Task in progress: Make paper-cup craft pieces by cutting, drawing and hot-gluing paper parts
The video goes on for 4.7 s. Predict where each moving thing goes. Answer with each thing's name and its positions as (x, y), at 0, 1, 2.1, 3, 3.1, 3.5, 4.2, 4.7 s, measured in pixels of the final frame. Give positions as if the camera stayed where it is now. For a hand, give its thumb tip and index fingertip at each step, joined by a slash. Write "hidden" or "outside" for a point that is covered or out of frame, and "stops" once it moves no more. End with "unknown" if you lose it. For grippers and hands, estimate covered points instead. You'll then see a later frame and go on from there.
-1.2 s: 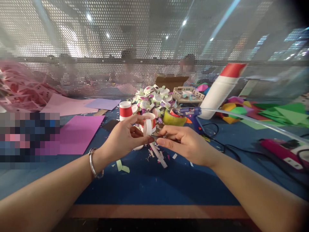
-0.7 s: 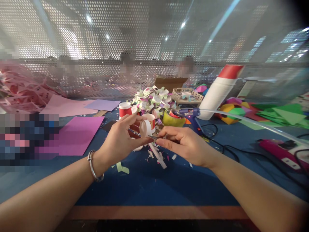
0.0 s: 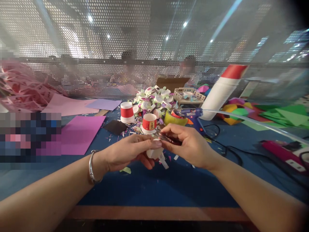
white paper cup base: (154, 151) (155, 154) (157, 145) (152, 140) (152, 141) (151, 142) stops
small metal scissors: (166, 137) (166, 133) (168, 130) (162, 133) stops
left hand: (166, 142)/(164, 154) (166, 148)/(160, 157) (163, 139)/(162, 145) (159, 134)/(160, 139) (159, 135)/(159, 139) (159, 134)/(158, 142) (160, 136)/(157, 144) (161, 137)/(155, 145)
right hand: (158, 146)/(161, 141) (157, 145)/(163, 146) (166, 131)/(166, 137) (163, 138)/(162, 142) (163, 138)/(163, 143) (162, 139)/(162, 142) stops

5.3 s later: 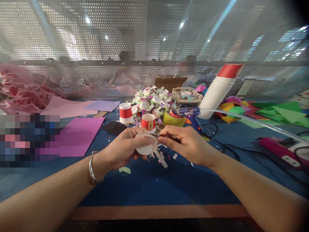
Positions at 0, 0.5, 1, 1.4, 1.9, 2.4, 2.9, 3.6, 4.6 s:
white paper cup base: (146, 144) (148, 145) (145, 140) (148, 150) (151, 160) (154, 160) (152, 148) (149, 138) (149, 136)
small metal scissors: (159, 135) (160, 135) (161, 133) (164, 137) (160, 144) (174, 121) (167, 127) (162, 132) (161, 133)
left hand: (157, 138)/(154, 146) (159, 138)/(154, 146) (155, 134)/(152, 142) (160, 145)/(155, 155) (163, 157)/(158, 163) (167, 151)/(157, 165) (160, 143)/(156, 147) (156, 137)/(156, 139) (155, 136)/(157, 137)
right hand: (159, 140)/(161, 144) (160, 140)/(162, 144) (161, 136)/(162, 140) (157, 142)/(158, 142) (159, 154)/(163, 154) (168, 130)/(172, 134) (160, 134)/(163, 135) (159, 138)/(161, 140) (160, 139)/(163, 143)

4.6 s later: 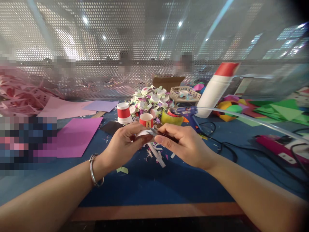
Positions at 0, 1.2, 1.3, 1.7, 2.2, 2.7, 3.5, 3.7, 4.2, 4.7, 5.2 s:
white paper cup base: (145, 135) (144, 170) stops
white paper cup base: hidden (136, 144) (136, 144) (135, 143) (147, 137) (158, 142) (147, 133) (144, 127) (144, 128) (145, 131) (143, 125)
small metal scissors: (158, 133) (167, 128) (166, 128) (164, 131) (159, 133) (163, 130) (164, 123) (163, 124) (157, 128) stops
left hand: (152, 136)/(154, 137) (147, 147)/(147, 148) (139, 136)/(141, 137) (129, 138)/(130, 139) (143, 130)/(139, 133) (155, 138)/(154, 140) (147, 140)/(149, 124) (148, 139)/(149, 118) (149, 140)/(150, 119) (148, 142)/(153, 120) (147, 135)/(148, 117)
right hand: (156, 138)/(160, 143) (158, 134)/(167, 136) (157, 133)/(166, 137) (155, 135)/(164, 139) (153, 138)/(157, 140) (157, 135)/(158, 136) (161, 128)/(159, 131) (160, 127)/(157, 131) (155, 131)/(156, 135) (156, 131)/(157, 137) (157, 132)/(157, 139)

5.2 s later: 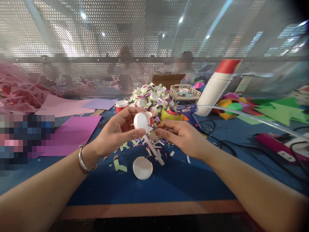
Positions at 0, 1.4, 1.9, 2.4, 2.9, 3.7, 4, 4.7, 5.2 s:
white paper cup base: (141, 122) (142, 129) (142, 136) (144, 136) (144, 135) (146, 138) stops
left hand: (146, 133)/(146, 115) (147, 135)/(152, 120) (146, 131)/(146, 128) (148, 131)/(143, 129) (147, 130)/(143, 128) (149, 132)/(145, 130) (148, 131)/(143, 128) stops
right hand: (155, 130)/(156, 137) (156, 131)/(157, 138) (156, 133)/(159, 141) (155, 135)/(156, 135) (155, 136)/(155, 135) stops

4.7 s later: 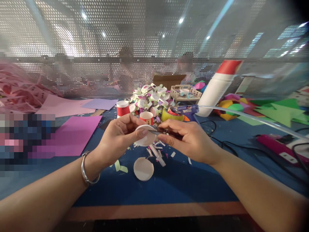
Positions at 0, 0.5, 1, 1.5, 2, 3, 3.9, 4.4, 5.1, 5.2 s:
white paper cup base: (146, 136) (148, 137) (149, 138) (146, 140) (148, 144) (146, 137) (155, 150) (158, 149) (145, 123) (145, 123)
left hand: (150, 130)/(145, 127) (150, 130)/(145, 128) (152, 131)/(146, 129) (150, 131)/(145, 133) (152, 134)/(147, 136) (149, 130)/(145, 124) (157, 141)/(156, 140) (154, 140)/(156, 139) (153, 133)/(146, 115) (152, 134)/(145, 117)
right hand: (159, 138)/(157, 134) (158, 138)/(158, 134) (160, 137)/(159, 136) (158, 138)/(157, 137) (159, 139)/(157, 139) (155, 131)/(155, 135) (154, 142)/(156, 139) (159, 141)/(161, 138) (157, 135)/(155, 133) (157, 135)/(154, 133)

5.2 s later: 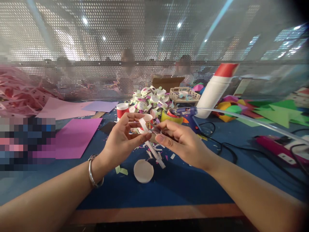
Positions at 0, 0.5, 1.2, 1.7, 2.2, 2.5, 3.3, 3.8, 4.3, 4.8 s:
white paper cup base: (143, 171) (143, 171) (143, 171) (143, 171) (143, 171) (143, 171) (143, 171) (144, 172) (149, 154) (148, 145)
white paper cup base: (144, 126) (144, 126) (144, 127) (145, 133) (145, 129) (148, 131) (151, 135) (155, 134) (153, 138) (153, 141)
small metal scissors: (157, 132) (154, 133) (153, 133) (156, 134) (159, 125) (160, 122) (162, 127) (168, 122) (163, 128) (163, 134)
left hand: (152, 136)/(144, 119) (152, 137)/(141, 120) (153, 136)/(141, 122) (155, 138)/(141, 128) (148, 133)/(145, 121) (145, 136)/(150, 119) (149, 139)/(154, 122) (145, 162)/(138, 158) (143, 147)/(145, 149) (148, 135)/(150, 134)
right hand: (156, 138)/(154, 135) (155, 140)/(154, 139) (155, 138)/(156, 143) (156, 137)/(157, 143) (158, 128)/(160, 133) (157, 129)/(159, 132) (155, 134)/(157, 130) (160, 131)/(162, 128) (158, 138)/(160, 132) (158, 139)/(160, 135)

